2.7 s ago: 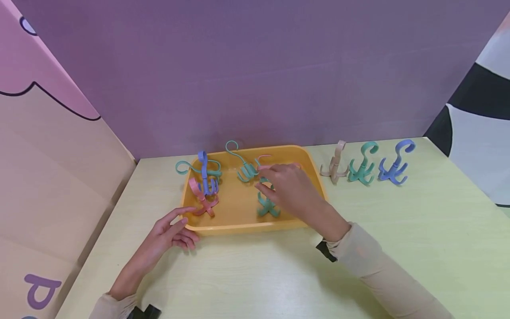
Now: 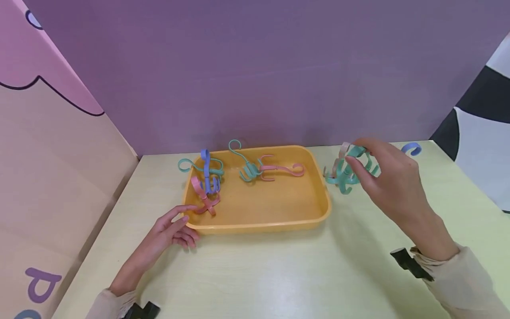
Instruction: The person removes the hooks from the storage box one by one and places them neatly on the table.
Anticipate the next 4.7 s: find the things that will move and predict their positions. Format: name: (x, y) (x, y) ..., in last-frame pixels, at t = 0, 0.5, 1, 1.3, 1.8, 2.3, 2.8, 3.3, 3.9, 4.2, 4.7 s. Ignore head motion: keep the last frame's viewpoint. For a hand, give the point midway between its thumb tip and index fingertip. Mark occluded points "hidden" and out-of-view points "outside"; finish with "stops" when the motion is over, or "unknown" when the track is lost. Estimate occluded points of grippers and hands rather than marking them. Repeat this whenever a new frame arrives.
green plastic hook: (347, 172) (348, 185) (348, 189) stops
right hand: (357, 154) (353, 166) (352, 170) (354, 168) (353, 168) (336, 177) (301, 183) (266, 184) (231, 185) (214, 186) (210, 192)

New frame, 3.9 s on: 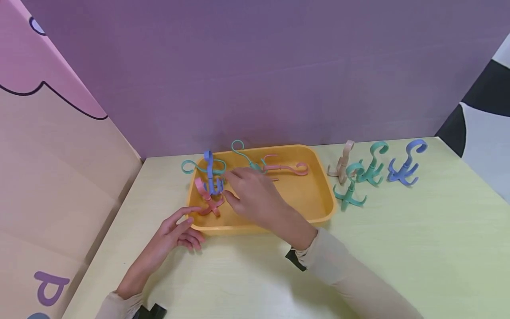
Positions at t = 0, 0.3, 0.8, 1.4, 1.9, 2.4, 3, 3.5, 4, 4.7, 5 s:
pink plastic hook: (208, 198) (208, 198) (208, 198) (205, 202) (212, 205) (215, 202) (224, 206) (219, 216) (230, 189) (234, 199) (237, 194)
blue plastic hook: (211, 175) (211, 175) (211, 175) (211, 175) (211, 175) (213, 175) (215, 181) (208, 190) (221, 186) (227, 188) (227, 188)
right hand: (235, 186) (217, 187) (214, 193) (215, 196) (222, 195) (223, 190) (229, 189) (221, 205) (237, 165) (234, 182) (238, 176)

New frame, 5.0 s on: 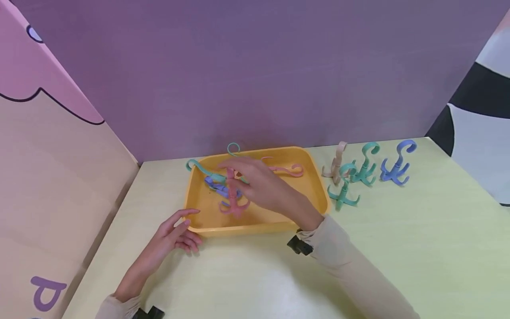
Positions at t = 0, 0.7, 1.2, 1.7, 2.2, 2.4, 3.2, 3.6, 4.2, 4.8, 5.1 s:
pink plastic hook: (233, 195) (271, 195) (300, 192) (348, 178) (376, 185) (379, 183) (381, 188) (380, 191) stops
right hand: (234, 177) (275, 177) (309, 172) (363, 156) (383, 161) (387, 161) (392, 164) (387, 171) (387, 165) (371, 166) (344, 172)

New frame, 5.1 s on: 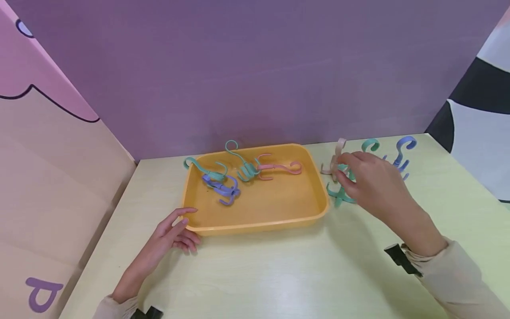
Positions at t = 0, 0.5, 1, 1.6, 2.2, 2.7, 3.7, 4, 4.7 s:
blue plastic hook: (222, 189) (222, 189) (222, 189) (222, 189) (224, 197) (218, 192) (243, 203) (242, 205) (251, 204)
right hand: (343, 170) (292, 174) (245, 177) (224, 183) (226, 188) (226, 187) (245, 189) (244, 192) (257, 188)

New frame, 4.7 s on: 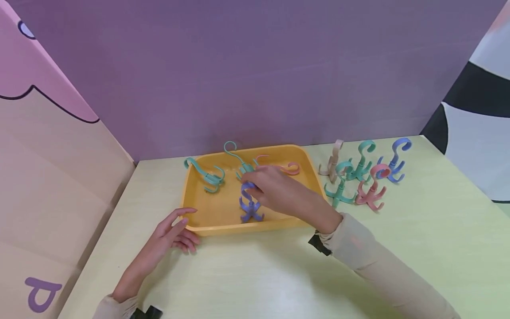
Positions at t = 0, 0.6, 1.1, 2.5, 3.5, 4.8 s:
blue plastic hook: (250, 204) (260, 199) (286, 185) (369, 161) (423, 167) (405, 185)
right hand: (256, 188) (266, 181) (297, 168) (395, 138) (437, 143) (418, 156)

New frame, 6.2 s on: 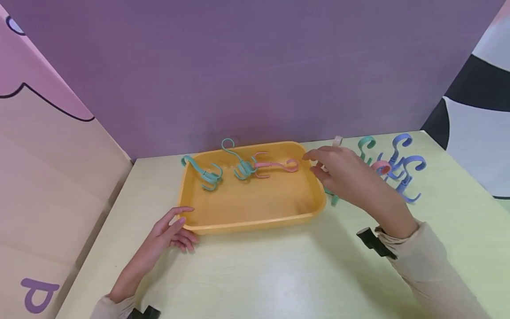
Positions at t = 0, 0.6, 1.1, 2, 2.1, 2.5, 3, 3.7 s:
right hand: (316, 167) (292, 157) (296, 167) (293, 172) (292, 171) (288, 164) (288, 166) (283, 163)

